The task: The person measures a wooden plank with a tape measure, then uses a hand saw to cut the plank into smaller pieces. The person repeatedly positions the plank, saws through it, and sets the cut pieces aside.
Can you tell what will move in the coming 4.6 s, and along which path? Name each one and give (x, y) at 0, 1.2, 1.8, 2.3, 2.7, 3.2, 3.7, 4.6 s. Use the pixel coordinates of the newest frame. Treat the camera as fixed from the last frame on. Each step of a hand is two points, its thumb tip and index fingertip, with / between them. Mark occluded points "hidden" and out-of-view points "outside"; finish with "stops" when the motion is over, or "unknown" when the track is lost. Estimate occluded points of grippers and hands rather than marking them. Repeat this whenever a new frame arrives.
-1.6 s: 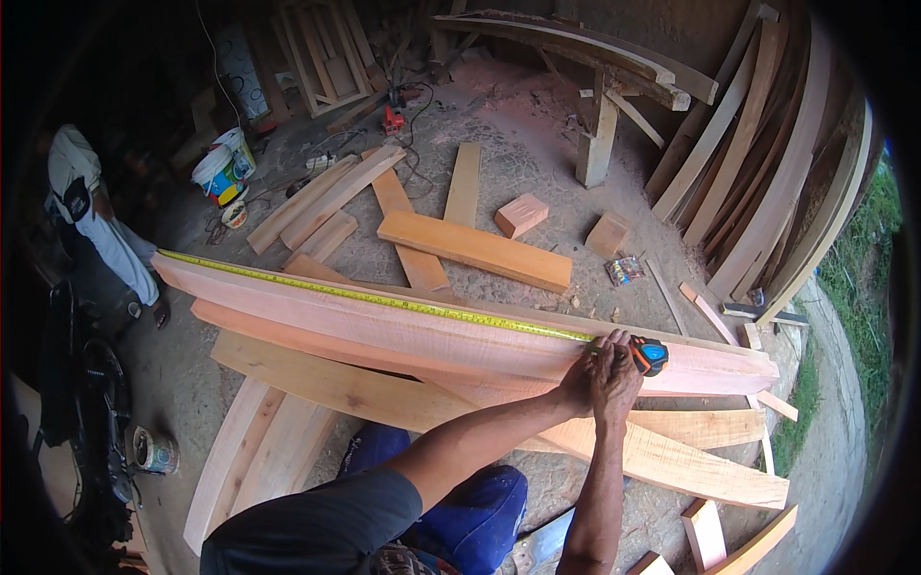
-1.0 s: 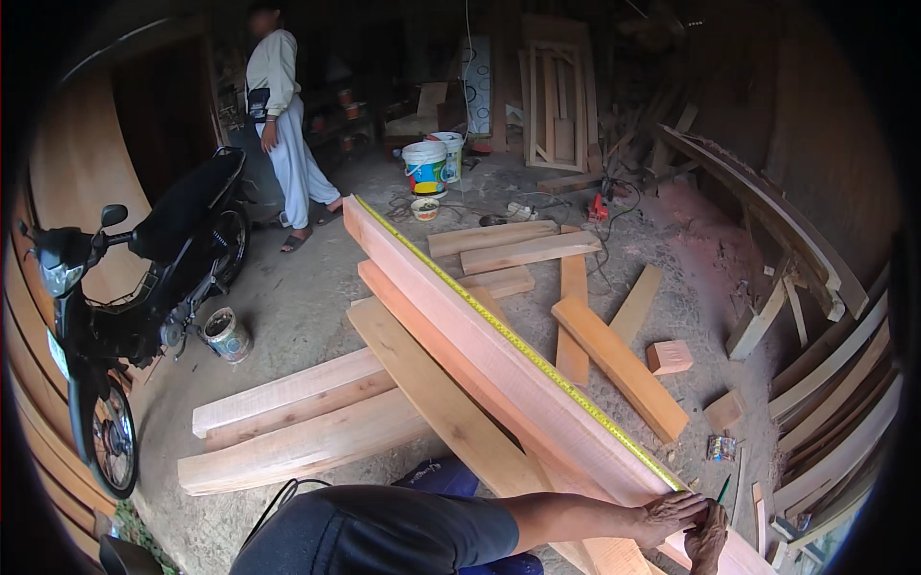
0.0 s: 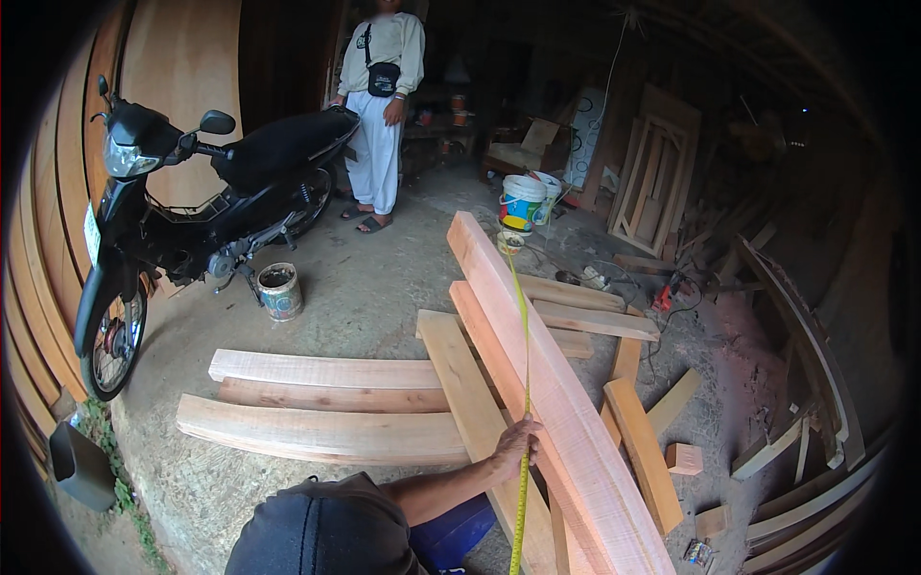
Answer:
long curved pink wooden plank: (550, 391) (550, 391) (615, 520) (595, 487) (589, 481) (604, 505) stops
blue and orange tape measure with yellow tape: (517, 553) outside outside outside stops
left hand: (531, 415)/(540, 429) (522, 558)/(521, 545) (619, 557)/(653, 527) (620, 563)/(645, 533) (605, 554)/(630, 526) (618, 558)/(648, 531) (636, 568)/(650, 535) (652, 557)/(662, 522)

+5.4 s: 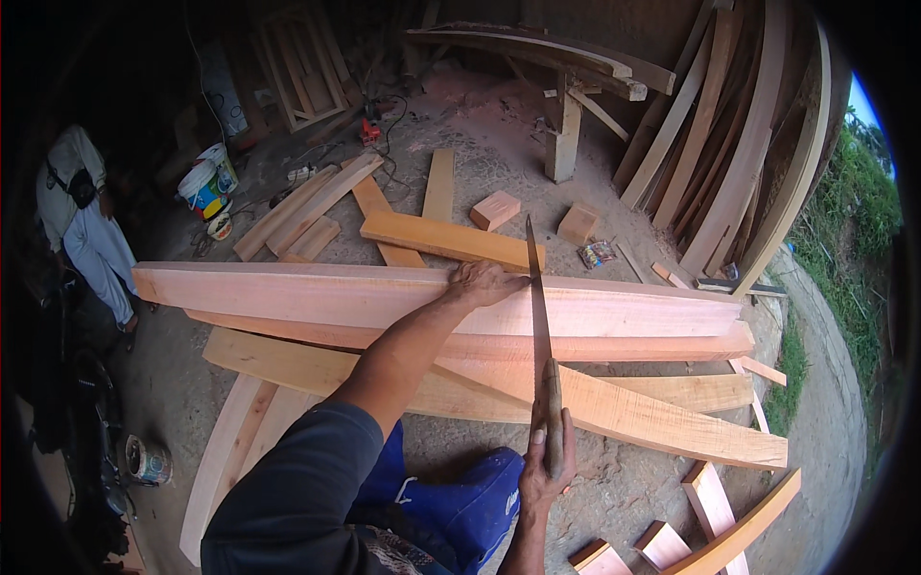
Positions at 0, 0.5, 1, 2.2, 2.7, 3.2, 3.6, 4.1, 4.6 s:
long curved pink wooden plank: (443, 300) (450, 299) (454, 303) (450, 302) (452, 304) (451, 300) (413, 297) (387, 293) (441, 304)
hand saw with wooden handle: (543, 342) (563, 386) (552, 308) (538, 294) (540, 287) (537, 282) (533, 277) (535, 271) (494, 375)
left hand: (530, 285)/(510, 264) (526, 286)/(505, 276) (525, 288)/(510, 274) (501, 322)/(518, 285) (501, 326)/(501, 281) (501, 324)/(497, 283) (505, 328)/(519, 294) (514, 329)/(515, 297) (505, 330)/(523, 294)
right hand: (536, 433)/(566, 412) (535, 493)/(559, 471) (533, 377)/(560, 356) (529, 372)/(554, 352) (529, 351)/(556, 332) (523, 350)/(552, 330) (536, 334)/(560, 316) (548, 324)/(571, 310) (507, 494)/(542, 468)

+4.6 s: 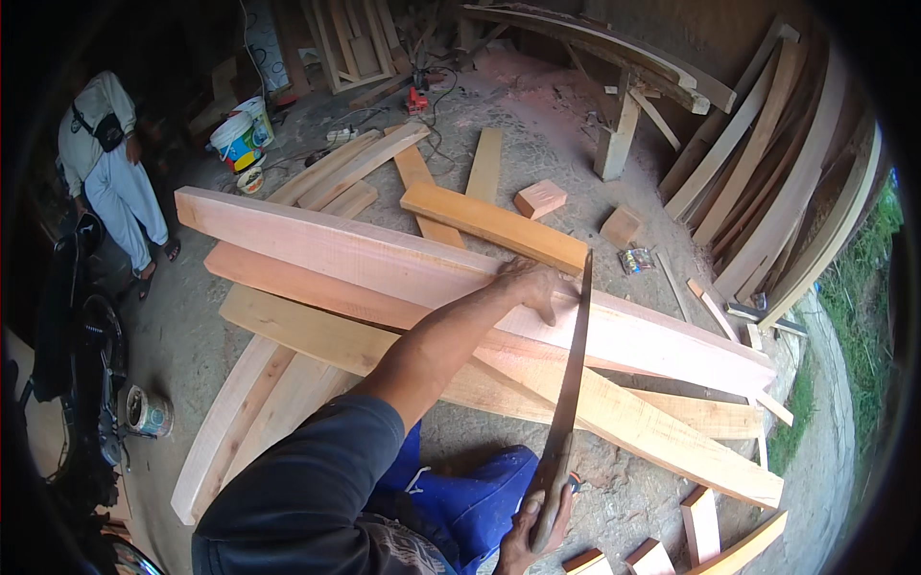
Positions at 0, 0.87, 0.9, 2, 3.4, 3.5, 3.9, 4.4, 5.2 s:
long curved pink wooden plank: (482, 290) (490, 291) (491, 291) (453, 285) (484, 305) (489, 304) (475, 294) (471, 296) (489, 295)
hand saw with wooden handle: (570, 395) (577, 357) (570, 373) (589, 296) (595, 312) (594, 314) (591, 311) (591, 302) (568, 418)
left hand: (544, 328)/(566, 293) (542, 323)/(545, 282) (542, 322)/(545, 281) (535, 317)/(531, 271) (553, 335)/(554, 293) (553, 334)/(555, 292) (551, 336)/(550, 293) (546, 334)/(549, 289) (539, 331)/(543, 286)
right hand: (532, 502)/(568, 478) (546, 437)/(579, 424) (532, 471)/(567, 459) (577, 372)/(606, 351) (587, 382)/(608, 373) (584, 382)/(608, 373) (582, 378)/(605, 370) (581, 372)/(609, 357) (530, 516)/(564, 496)

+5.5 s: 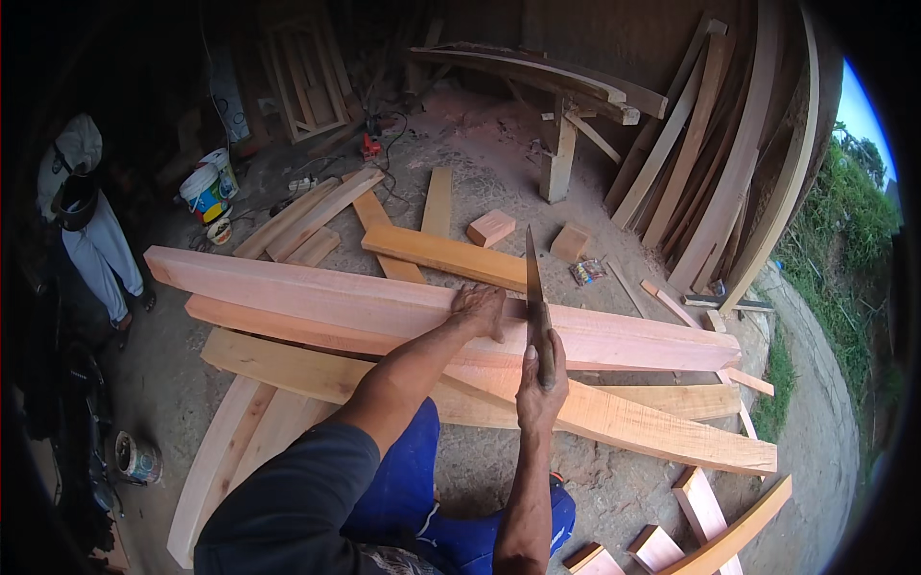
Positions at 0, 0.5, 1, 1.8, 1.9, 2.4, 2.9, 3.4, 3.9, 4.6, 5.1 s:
hand saw with wooden handle: (537, 306) (536, 310) (535, 324) (531, 381) (526, 434) (526, 421) (529, 401) (531, 372) (534, 334) (522, 438) (528, 427)
right hand: (529, 357)/(551, 337) (531, 362)/(556, 342) (530, 386)/(552, 369) (511, 480)/(537, 460) (503, 538)/(541, 522) (506, 517)/(534, 498) (511, 508)/(539, 486) (524, 459)/(551, 433) (521, 421)/(547, 396) (504, 529)/(526, 504) (506, 529)/(535, 508)

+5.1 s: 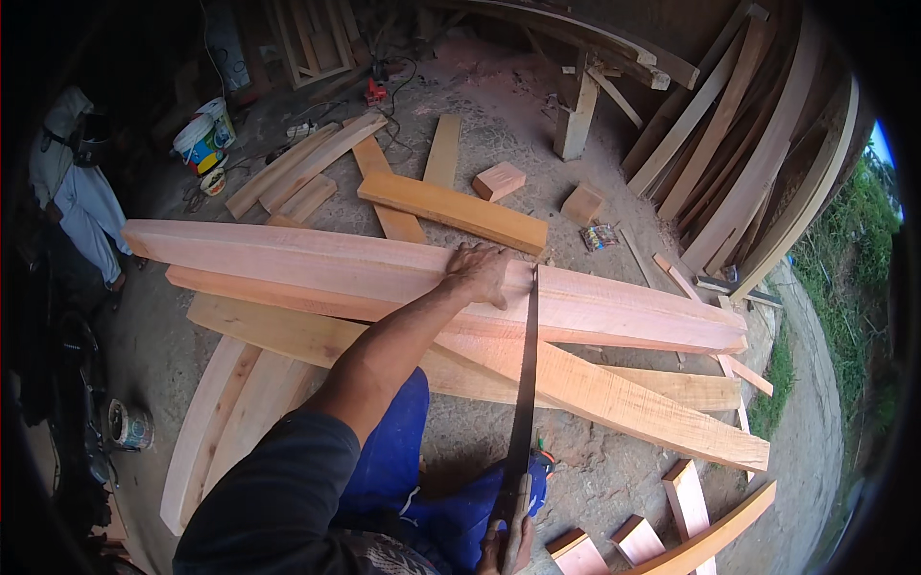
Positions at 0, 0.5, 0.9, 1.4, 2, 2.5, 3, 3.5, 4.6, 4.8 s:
hand saw with wooden handle: (524, 410) (541, 403) (513, 418) (520, 316) (525, 279) (525, 282) (517, 336) (511, 374) (511, 347) (524, 262)
left hand: (501, 308)/(501, 262) (504, 306)/(507, 259) (481, 312)/(484, 265) (486, 311)/(487, 267) (487, 310)/(486, 270) (488, 306)/(489, 262) (489, 301)/(494, 252) (490, 298)/(495, 251) (490, 297)/(493, 258) (490, 307)/(493, 265)
right hand: (491, 518)/(523, 498) (522, 519)/(542, 496) (481, 544)/(511, 524) (502, 391)/(541, 368) (508, 364)/(540, 337) (512, 353)/(547, 325) (503, 422)/(535, 392) (493, 474)/(520, 444) (493, 435)/(524, 406) (509, 335)/(532, 307)

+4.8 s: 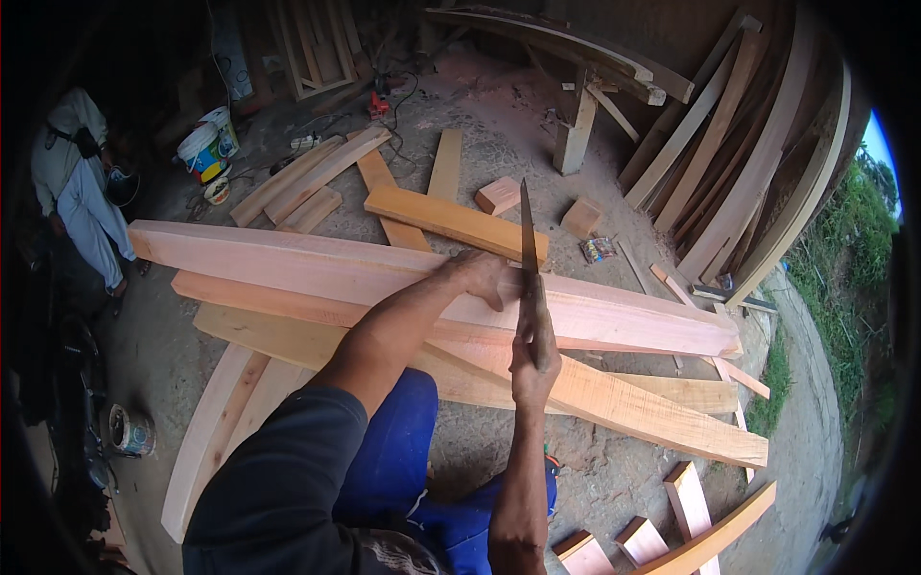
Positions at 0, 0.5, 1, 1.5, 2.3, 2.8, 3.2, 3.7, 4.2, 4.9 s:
hand saw with wooden handle: (531, 273) (531, 277) (531, 279) (530, 284) (515, 407) (520, 375) (530, 278) (532, 352) (530, 310) (517, 419)
right hand: (517, 343)/(539, 316) (511, 328)/(540, 299) (509, 327)/(534, 297) (508, 346)/(533, 316) (491, 514)/(518, 482) (497, 480)/(525, 450) (524, 323)/(544, 305) (529, 429)/(556, 407) (525, 378)/(540, 355) (492, 517)/(519, 491)

